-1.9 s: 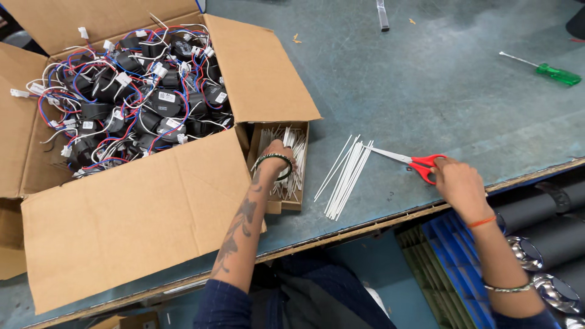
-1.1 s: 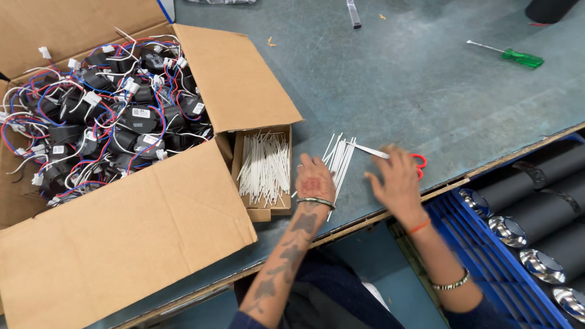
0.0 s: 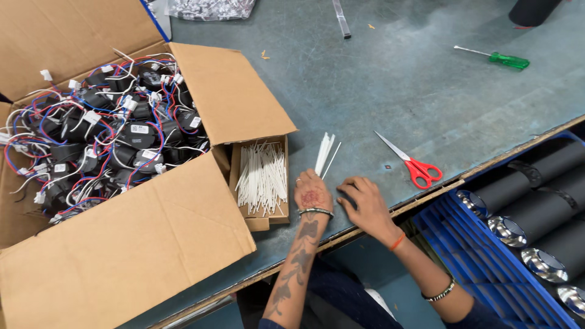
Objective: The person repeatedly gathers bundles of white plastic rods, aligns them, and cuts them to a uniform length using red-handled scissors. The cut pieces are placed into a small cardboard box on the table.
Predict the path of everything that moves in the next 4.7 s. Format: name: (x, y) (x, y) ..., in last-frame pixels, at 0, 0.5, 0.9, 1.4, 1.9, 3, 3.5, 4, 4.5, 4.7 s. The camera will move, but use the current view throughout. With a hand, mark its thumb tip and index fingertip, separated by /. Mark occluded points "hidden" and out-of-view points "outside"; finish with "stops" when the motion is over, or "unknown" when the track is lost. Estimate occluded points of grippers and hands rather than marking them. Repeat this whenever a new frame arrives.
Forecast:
bundle of long white rods: (318, 171) (322, 181) (327, 180) (313, 167) (316, 167) (322, 184) (322, 187) stops
left hand: (319, 180)/(314, 177) (319, 184)/(318, 183) (330, 184)/(323, 184) (318, 174)/(315, 176) (321, 173)/(327, 171) (328, 193)/(335, 182) (329, 195)/(337, 190) (328, 194)/(336, 191) (329, 194)/(339, 190) (331, 195)/(341, 193)
right hand: (342, 200)/(341, 189) (343, 201)/(342, 191) (341, 201)/(340, 191) (340, 200)/(337, 187) (327, 207)/(325, 194) (333, 211)/(330, 206) (333, 211)/(330, 206) (333, 211)/(334, 205) stops

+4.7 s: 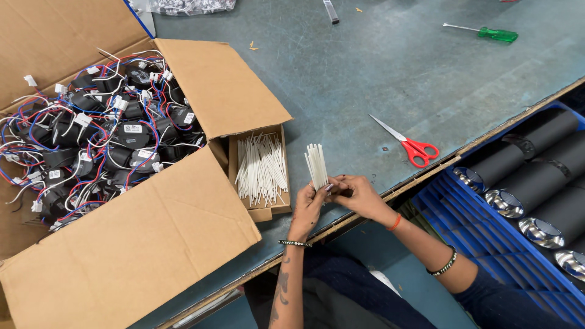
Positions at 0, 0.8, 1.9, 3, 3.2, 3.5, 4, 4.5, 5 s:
red-handled scissors: (405, 141) (407, 143) (425, 168) (364, 248) (359, 237) (356, 231) (356, 226) (358, 222) (355, 218)
bundle of long white rods: (320, 180) (315, 174) (339, 238) (318, 219) (321, 214) (320, 212) (322, 209) (321, 204) (319, 199)
left hand: (327, 185)/(337, 182) (323, 185)/(333, 184) (346, 244)/(354, 247) (304, 225)/(300, 215) (309, 214)/(304, 204) (310, 209)/(305, 201) (313, 205)/(307, 198) (314, 201)/(310, 194) (311, 199)/(306, 191)
right hand: (330, 198)/(329, 191) (414, 160)/(417, 153) (437, 187)/(446, 181) (385, 277)/(369, 270) (379, 261)/(363, 267) (376, 253)/(365, 266) (372, 244)/(365, 259) (373, 241)/(371, 257) (370, 235)/(375, 252)

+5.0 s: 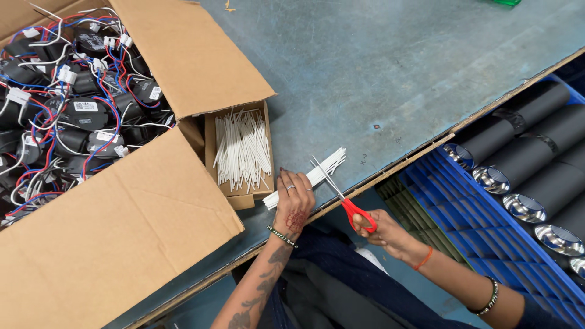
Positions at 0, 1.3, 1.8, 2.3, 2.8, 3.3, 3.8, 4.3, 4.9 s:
red-handled scissors: (344, 199) (302, 169) (306, 171) (301, 169) (294, 173) (292, 173) (293, 175) (300, 178) (301, 181)
bundle of long white rods: (306, 180) (247, 170) (247, 170) (254, 168) (253, 172) (251, 174) (245, 174) (237, 187) (238, 189)
left hand: (298, 180)/(292, 172) (245, 177)/(233, 168) (244, 174)/(231, 164) (247, 169)/(238, 158) (245, 172)/(237, 163) (246, 178)/(235, 166) (242, 180)/(233, 169) stops
right hand: (358, 216)/(362, 232) (320, 181)/(326, 187) (327, 179)/(332, 189) (319, 182)/(320, 194) (310, 184)/(312, 201) (309, 184)/(312, 201) (309, 191)/(321, 198) (316, 196)/(323, 199) (319, 193)/(326, 206)

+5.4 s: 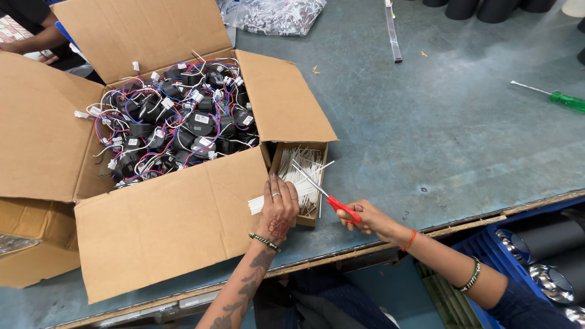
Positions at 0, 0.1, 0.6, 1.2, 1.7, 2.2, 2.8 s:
red-handled scissors: (328, 197) (328, 197) (337, 198) (406, 172) (409, 172) (412, 171) (418, 163)
bundle of long white rods: (279, 196) (279, 196) (281, 193) (308, 171) (307, 170) hidden hidden
pile of short cut white rods: (301, 177) (301, 177) (301, 177) (301, 177) (305, 163) (302, 158) (303, 167)
left hand: (287, 191)/(282, 180) (287, 192)/(282, 180) (286, 187)/(282, 176) (310, 178)/(300, 175) (310, 183)/(289, 170) (301, 173)/(283, 156) (337, 227)/(337, 209)
right hand: (340, 213)/(348, 225) (340, 213)/(348, 224) (348, 217)/(359, 223) (423, 188)/(430, 178) (423, 189)/(431, 179) (427, 187)/(435, 180) (430, 175)/(433, 171)

